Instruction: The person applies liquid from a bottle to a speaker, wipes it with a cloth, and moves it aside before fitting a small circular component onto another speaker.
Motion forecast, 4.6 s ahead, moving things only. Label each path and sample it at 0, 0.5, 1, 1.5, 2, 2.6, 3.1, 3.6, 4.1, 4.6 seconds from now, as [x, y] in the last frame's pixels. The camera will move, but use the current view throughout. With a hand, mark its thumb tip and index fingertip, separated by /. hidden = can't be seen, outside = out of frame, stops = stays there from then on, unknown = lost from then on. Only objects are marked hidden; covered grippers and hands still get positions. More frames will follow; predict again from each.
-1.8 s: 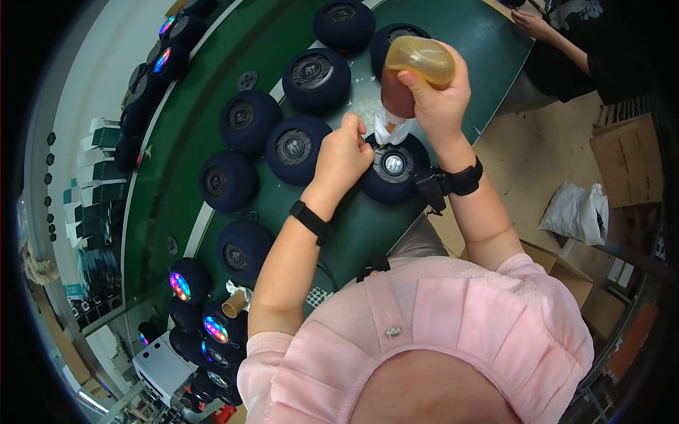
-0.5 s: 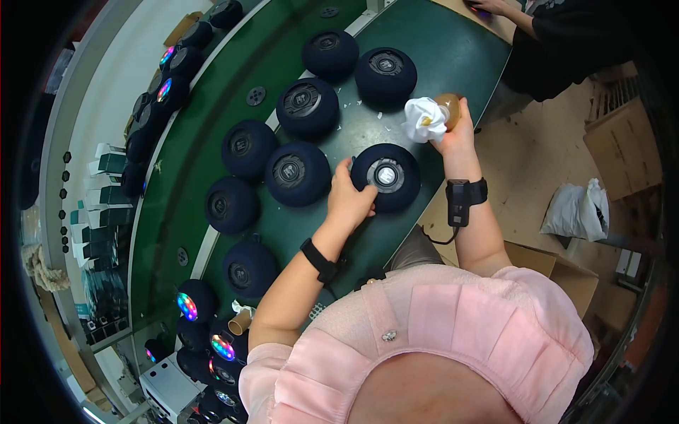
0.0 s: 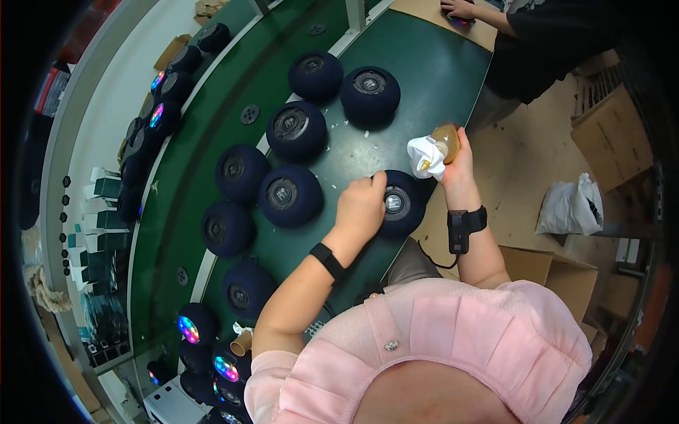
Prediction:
amber glue bottle with white cloth around its nozzle: [439, 147] [438, 147] [417, 136] [405, 134] [425, 135] [443, 146] [420, 131] [394, 125] [427, 125] [449, 148]
thin metal pick: hidden hidden [367, 200] [368, 195] [367, 198] [358, 186] [350, 174] [358, 181] [351, 182] hidden
left hand: [379, 197]/[382, 179] [361, 194]/[360, 177] [364, 198]/[348, 186] [362, 200]/[348, 186] [363, 201]/[348, 191] [372, 186]/[376, 177] [352, 184]/[347, 169] [353, 184]/[345, 169] [347, 188]/[341, 176] [390, 177]/[400, 168]
right hand: [460, 127]/[444, 126] [464, 125]/[450, 123] [430, 112]/[433, 110] [401, 121]/[424, 103] [439, 115]/[447, 109] [466, 126]/[448, 123] [436, 111]/[436, 108] [388, 110]/[412, 96] [443, 107]/[445, 102] [470, 132]/[453, 127]

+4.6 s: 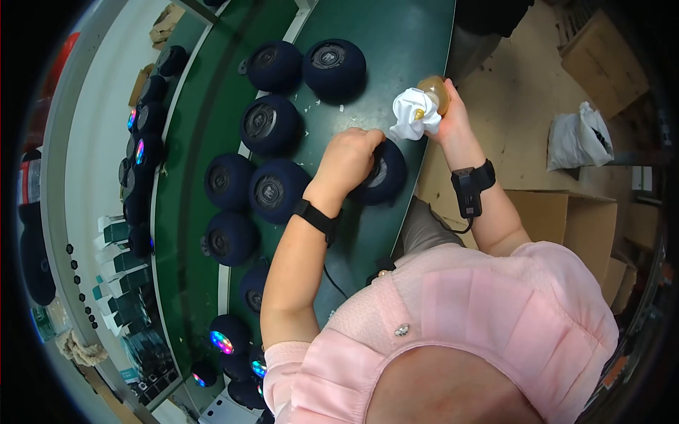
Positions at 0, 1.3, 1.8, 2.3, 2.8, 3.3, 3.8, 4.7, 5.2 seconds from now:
amber glue bottle with white cloth around its nozzle: [428, 102] [374, 102] [389, 105] [416, 128] [446, 117] [442, 56] [444, 50] [424, 42] [396, 30]
round navy speaker: [371, 171] [373, 182] [373, 182] [373, 182] [391, 111] outside stops
round navy speaker: [334, 69] [334, 69] [334, 69] [334, 69] [334, 69] [333, 66] [337, 12] stops
round navy speaker: [274, 67] [274, 67] [274, 67] [274, 67] [274, 67] [274, 67] [274, 67] [348, 61] [356, 61]
left hand: [369, 148]/[377, 136] [338, 173]/[326, 159] [335, 172]/[324, 161] [343, 217]/[336, 200] [389, 158]/[362, 134] [344, 84]/[322, 68] [264, 49]/[239, 48] [334, 52]/[325, 48] [327, 68]/[318, 52]
right hand: [447, 79]/[426, 79] [369, 86]/[390, 69] [392, 87]/[409, 73] [433, 104]/[417, 106] [461, 99]/[441, 99] [457, 47]/[433, 43] [452, 37]/[432, 35] [432, 24]/[414, 29] [413, 5]/[394, 13]

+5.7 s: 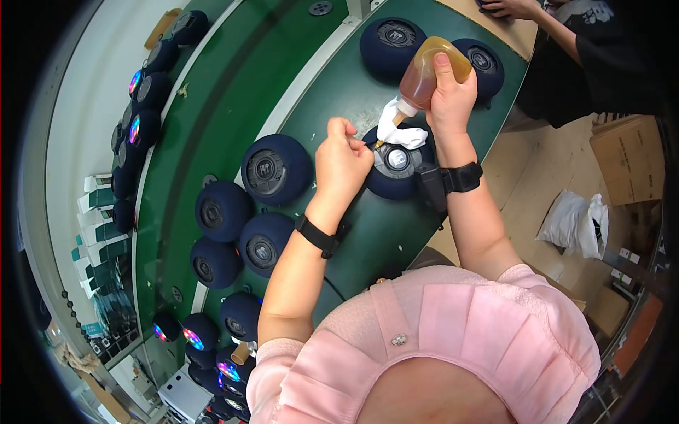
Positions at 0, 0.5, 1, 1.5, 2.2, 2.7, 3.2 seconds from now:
amber glue bottle with white cloth around its nozzle: [426, 78] [429, 81] [469, 90] [476, 111] [422, 85] [451, 87] hidden
round navy speaker: [397, 162] [397, 162] [397, 162] [395, 174] [395, 176] [395, 176] hidden
left hand: [361, 148]/[349, 132] [361, 148]/[347, 133] [364, 157]/[351, 141] [376, 149]/[380, 138] [365, 150]/[354, 133] [364, 157]/[349, 141] [403, 160]/[409, 151]
right hand: [439, 54]/[445, 54] [433, 63]/[458, 53] [501, 77]/[484, 70] [512, 98]/[492, 88] [417, 67]/[444, 52] [465, 68]/[473, 62] [493, 120]/[495, 101]

